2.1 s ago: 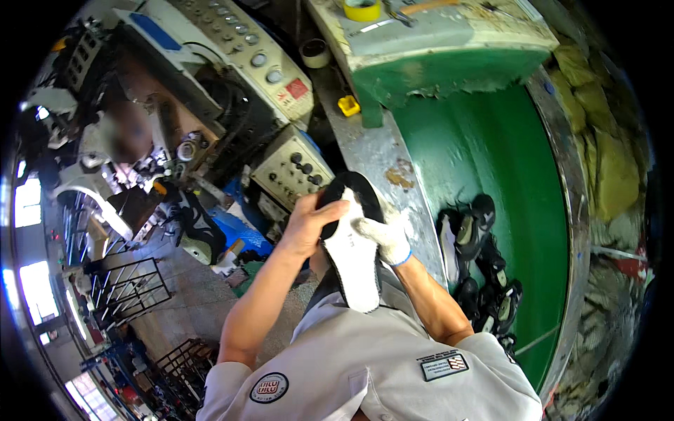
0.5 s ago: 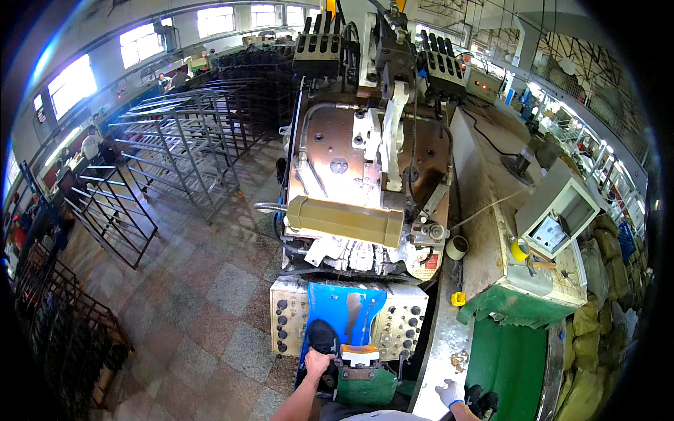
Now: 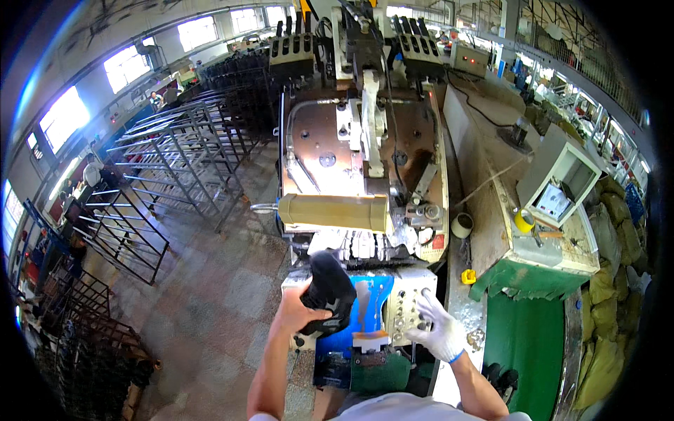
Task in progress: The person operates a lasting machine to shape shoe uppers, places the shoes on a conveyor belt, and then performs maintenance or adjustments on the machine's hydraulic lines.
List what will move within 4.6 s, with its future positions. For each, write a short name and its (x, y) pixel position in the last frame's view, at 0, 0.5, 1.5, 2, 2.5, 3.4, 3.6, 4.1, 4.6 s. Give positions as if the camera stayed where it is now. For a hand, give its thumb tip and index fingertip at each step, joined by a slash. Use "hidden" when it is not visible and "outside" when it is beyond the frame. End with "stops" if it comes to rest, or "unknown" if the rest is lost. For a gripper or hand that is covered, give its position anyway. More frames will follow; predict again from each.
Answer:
black shoe with white insole: (329, 293) (408, 300) (472, 338) (481, 338) (500, 341) (530, 362) (536, 365) (521, 407) (534, 394)
left hand: (329, 318)/(322, 286) (394, 309)/(387, 273) (467, 320)/(469, 312) (473, 327)/(471, 318) (494, 327)/(491, 316) (518, 363)/(518, 353) (526, 367)/(521, 359) (441, 346)/(439, 334) (390, 350)/(385, 347)
right hand: (406, 333)/(423, 298) (408, 351)/(441, 311) (451, 378)/(476, 345) (458, 377)/(480, 348) (470, 379)/(493, 355) (481, 386)/(504, 382) (495, 388)/(509, 385) (508, 420)/outside (522, 351)/(524, 359)

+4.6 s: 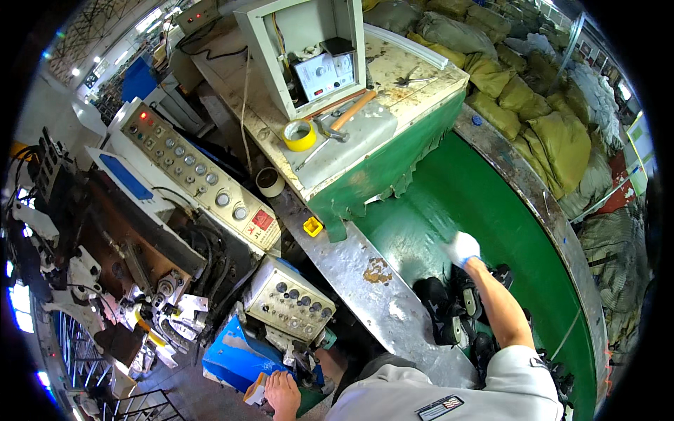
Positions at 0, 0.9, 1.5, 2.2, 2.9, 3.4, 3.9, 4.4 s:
thin metal hex key: hidden hidden (297, 356) outside (126, 383) (38, 251) (34, 206) (37, 153)
left hand: (289, 376)/(286, 374) (290, 379)/(287, 380) (305, 370)/(301, 369) outside (125, 386)/(127, 383) (32, 245)/(37, 247) (33, 159)/(36, 155) (36, 153)/(37, 151)
right hand: (444, 246)/(455, 248) (348, 97)/(347, 94) (372, 96)/(365, 88) outside (121, 388)/(116, 381) (62, 298)/(60, 295) (48, 270)/(45, 268) (20, 207)/(20, 201)

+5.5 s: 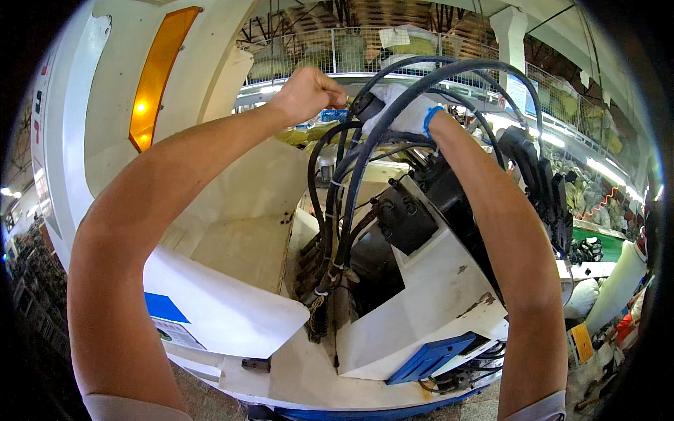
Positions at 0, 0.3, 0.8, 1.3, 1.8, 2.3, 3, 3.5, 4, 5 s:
thin metal hex key: (345, 105) (343, 109) (316, 125) (311, 128) (341, 105) (345, 110) (346, 95) (344, 91) (342, 87) (353, 89)
left hand: (341, 101)/(345, 98) (336, 103)/(342, 101) (346, 103)/(338, 115) (347, 103)/(335, 117) (341, 99)/(346, 103) (341, 99)/(349, 104) (347, 90)/(342, 97) (323, 72)/(315, 74) (339, 79)/(327, 91) (352, 86)/(354, 90)

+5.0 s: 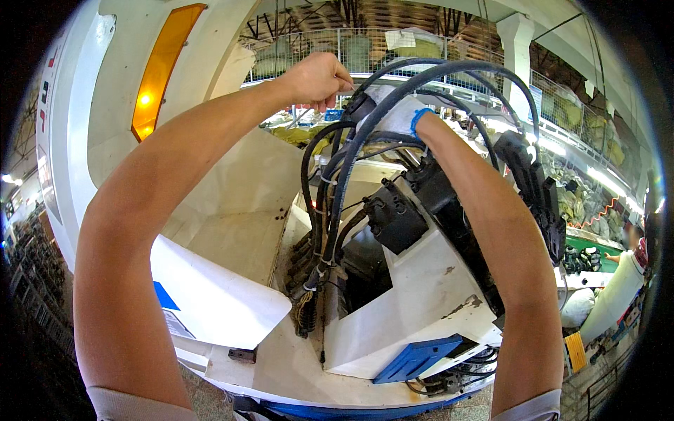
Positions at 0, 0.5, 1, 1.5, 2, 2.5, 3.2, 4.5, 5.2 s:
thin metal hex key: (349, 88) (350, 91) (347, 93) (348, 97) (344, 88) hidden hidden (286, 115) (282, 122)
black cylindrical adjustment knob: (360, 107) (359, 106) (359, 107) (360, 109) (360, 108) (364, 111) (365, 111) (359, 119) (347, 113)
left hand: (347, 86)/(350, 90) (349, 87)/(351, 89) (344, 88)/(346, 86) (349, 88)/(349, 97) (345, 75)/(340, 83) (364, 101)/(352, 106) (362, 106)/(354, 111) (345, 107)/(340, 108) (353, 90)/(333, 111)
right hand: (361, 126)/(367, 114) (359, 128)/(363, 112) (358, 131)/(362, 108) (359, 131)/(362, 113) (359, 133)/(365, 107) (376, 133)/(373, 122) (381, 134)/(373, 118) (356, 103)/(357, 102) (356, 137)/(358, 119)

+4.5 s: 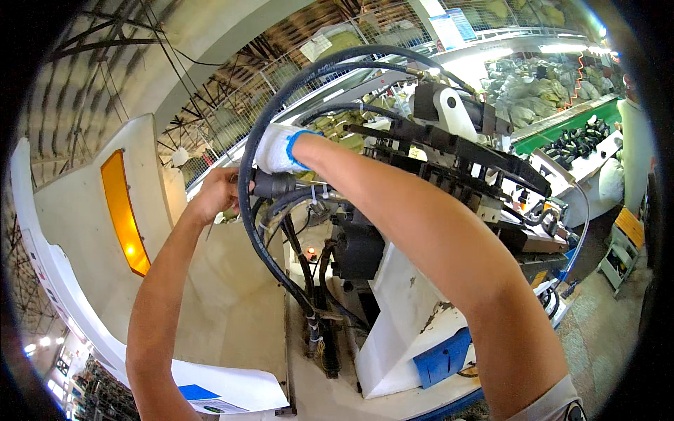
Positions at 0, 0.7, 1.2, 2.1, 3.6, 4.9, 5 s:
thin metal hex key: (212, 225) (213, 231) (225, 230) hidden hidden hidden hidden
black cylindrical adjustment knob: (272, 184) (258, 187) (266, 185) (264, 192) stops
left hand: (250, 188)/(250, 187) (248, 168)/(249, 192) (261, 176)/(259, 177) (258, 164)/(257, 190) (250, 165)/(248, 187) (254, 199)/(249, 172) (252, 201)/(249, 172)
right hand: (262, 172)/(265, 167) (277, 203)/(274, 181) (274, 172)/(278, 164) (448, 323)/(432, 302) stops

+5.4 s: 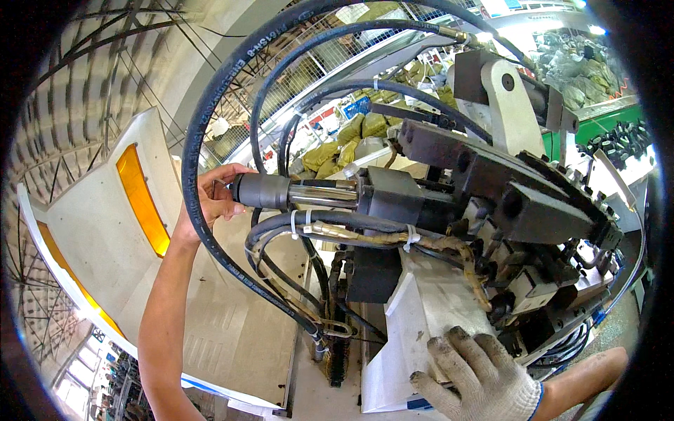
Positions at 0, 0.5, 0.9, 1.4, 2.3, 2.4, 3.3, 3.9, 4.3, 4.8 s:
thin metal hex key: hidden hidden (206, 229) hidden hidden hidden (225, 175) (231, 218) (237, 214) (242, 195)
black cylindrical adjustment knob: (262, 191) (263, 191) (275, 177) (280, 168) (282, 165) (282, 166) (285, 158) (285, 161) stops
left hand: (242, 214)/(247, 171) (244, 214)/(248, 168) (222, 154)/(239, 173) (246, 152)/(254, 181) (257, 159)/(263, 173) (257, 159)/(262, 172) (225, 172)/(234, 184) (230, 178)/(234, 194) (239, 170)/(242, 187) (241, 174)/(244, 189)
right hand: (448, 393)/(427, 375) (447, 394)/(428, 374) (407, 404)/(403, 365) (280, 199)/(294, 161) (294, 189)/(302, 155) (295, 189)/(303, 156) (298, 182)/(302, 157) (299, 185)/(302, 156) (290, 191)/(294, 168) (293, 187)/(295, 166)

